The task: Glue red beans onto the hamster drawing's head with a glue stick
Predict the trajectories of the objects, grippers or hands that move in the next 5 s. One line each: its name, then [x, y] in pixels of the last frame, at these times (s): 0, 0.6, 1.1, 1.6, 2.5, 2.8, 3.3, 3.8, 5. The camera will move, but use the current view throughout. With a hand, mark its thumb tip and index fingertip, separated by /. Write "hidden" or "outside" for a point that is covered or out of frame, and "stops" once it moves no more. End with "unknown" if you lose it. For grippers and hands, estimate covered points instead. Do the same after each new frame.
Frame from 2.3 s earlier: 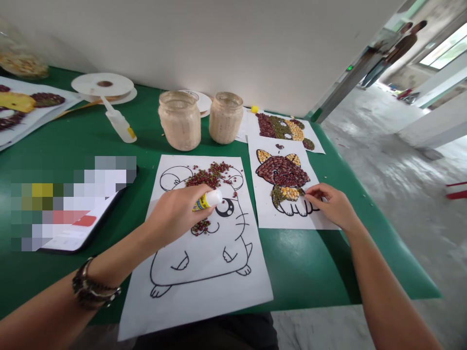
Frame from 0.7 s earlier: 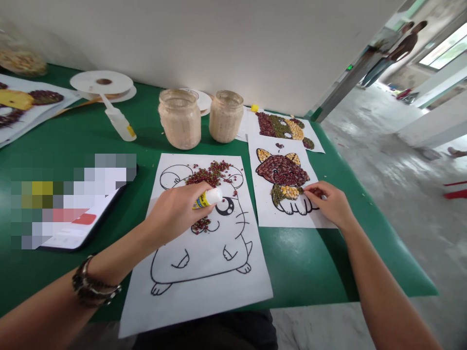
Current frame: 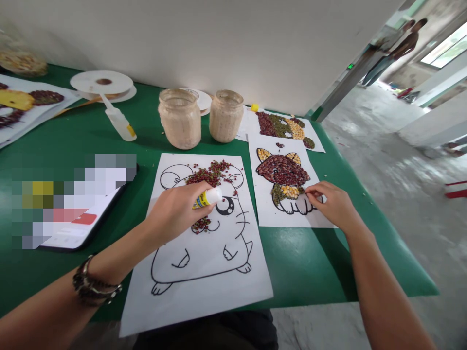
white glue stick with yellow label: [208, 198] [205, 194] stops
small bean: hidden hidden hidden hidden [213, 184] [213, 187] [229, 191] hidden hidden
left hand: [213, 202]/[207, 200] [211, 197]/[205, 196] [209, 196]/[204, 194] [208, 196]/[203, 196] [209, 198]/[204, 197] [203, 197]/[199, 196] [205, 192]/[201, 190] [207, 193]/[203, 189] [209, 195]/[205, 192]
right hand: [308, 194]/[305, 198] [309, 177]/[307, 185] [231, 167]/[230, 170] [230, 166]/[229, 170] [222, 188]/[220, 194] [218, 190]/[218, 197] [234, 194]/[235, 195] [310, 195]/[309, 196] [308, 197]/[308, 195]

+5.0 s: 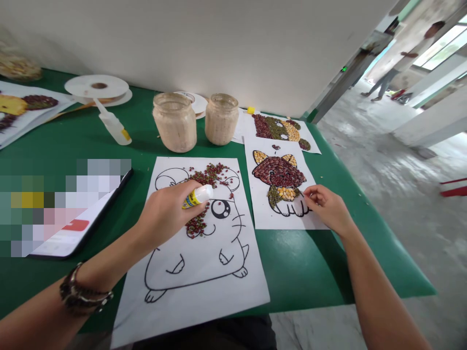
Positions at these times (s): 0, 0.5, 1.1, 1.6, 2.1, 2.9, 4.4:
small bean: hidden hidden hidden hidden hidden [207, 180] [216, 189]
right hand: [304, 199]/[303, 197] [294, 183]/[290, 183] [221, 171]/[222, 175] [220, 177]/[218, 181] [220, 174]/[220, 177] [208, 180]/[211, 180] [218, 186]/[220, 189]

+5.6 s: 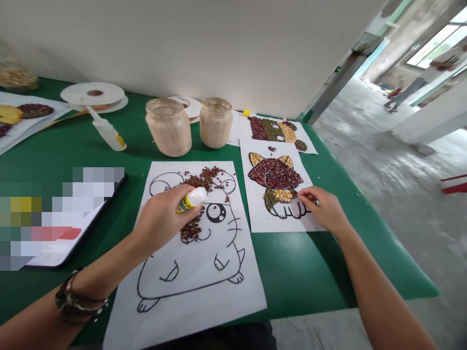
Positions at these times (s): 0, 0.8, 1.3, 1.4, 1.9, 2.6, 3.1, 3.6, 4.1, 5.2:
white glue stick with yellow label: [191, 200] [191, 199] [193, 194] [190, 193] [190, 192] [192, 197] [204, 208] [203, 205] [203, 206] [201, 209]
left hand: [199, 201]/[195, 198] [198, 201]/[194, 197] [196, 198]/[193, 191] [191, 196]/[192, 188] [185, 197]/[189, 191] [189, 194]/[193, 189] [198, 198]/[200, 200] [201, 195]/[200, 199] [200, 195]/[201, 200] [200, 201]/[198, 202]
right hand: [299, 195]/[298, 199] [304, 197]/[302, 193] [335, 191]/[330, 192] [332, 191]/[325, 191] [338, 187]/[324, 184] [319, 186]/[317, 196] [311, 202]/[308, 209] [299, 200]/[298, 203] [296, 196]/[294, 202] [322, 181]/[316, 197]

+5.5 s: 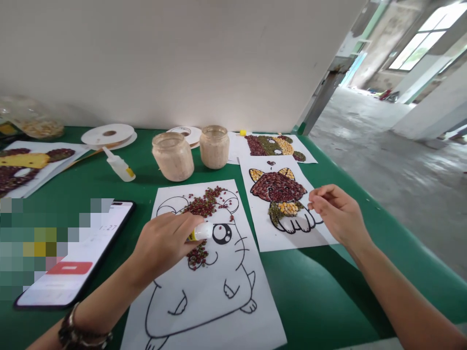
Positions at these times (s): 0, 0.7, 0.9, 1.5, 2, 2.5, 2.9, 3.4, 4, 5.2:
white glue stick with yellow label: [201, 232] [203, 223] [202, 224] [194, 216] [197, 218] [206, 227] [213, 245] [212, 247] [215, 241] [208, 235]
small bean: hidden hidden hidden hidden hidden [221, 232] [222, 240] [221, 244] [221, 245] [297, 213]
left hand: [201, 224]/[198, 225] [202, 230]/[201, 223] [204, 231]/[201, 222] [197, 221]/[193, 215] [199, 223]/[196, 217] [207, 234]/[205, 227] [215, 255]/[211, 251] [216, 257]/[210, 253] [211, 247]/[208, 239] [207, 238]/[205, 233]
right hand: [313, 198]/[321, 203] [301, 204]/[310, 206] [283, 209]/[293, 219] [206, 256]/[204, 259] [207, 257]/[207, 255] [223, 233]/[220, 236] [226, 239]/[221, 245] [231, 246]/[219, 252] [224, 243]/[223, 251] [297, 213]/[300, 217]

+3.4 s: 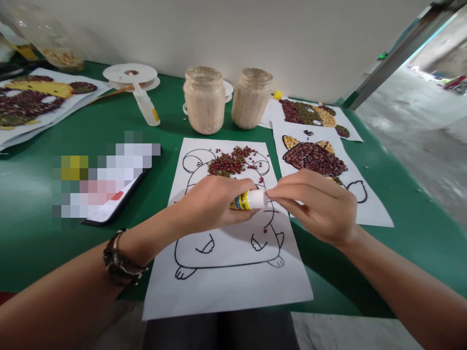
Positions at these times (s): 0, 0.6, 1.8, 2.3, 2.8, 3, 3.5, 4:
white glue stick with yellow label: [247, 200] [249, 195] [241, 189] [241, 189] [241, 190] [241, 190] [241, 188] [235, 175]
small bean: [266, 194] [265, 196] [340, 187] [342, 186] [341, 186] [341, 187] hidden hidden
left hand: [252, 211]/[245, 206] [244, 201]/[242, 192] [240, 192]/[236, 188] [241, 193]/[234, 192] [242, 193]/[233, 193] [242, 194]/[234, 192] [242, 191]/[237, 186] [238, 180]/[232, 176]
right hand: [278, 198]/[264, 202] [270, 195]/[268, 202] [341, 187]/[341, 192] [344, 186]/[342, 190] [345, 186]/[342, 193] [346, 187]/[343, 194] [374, 180]/[377, 207] [250, 207]/[243, 207]

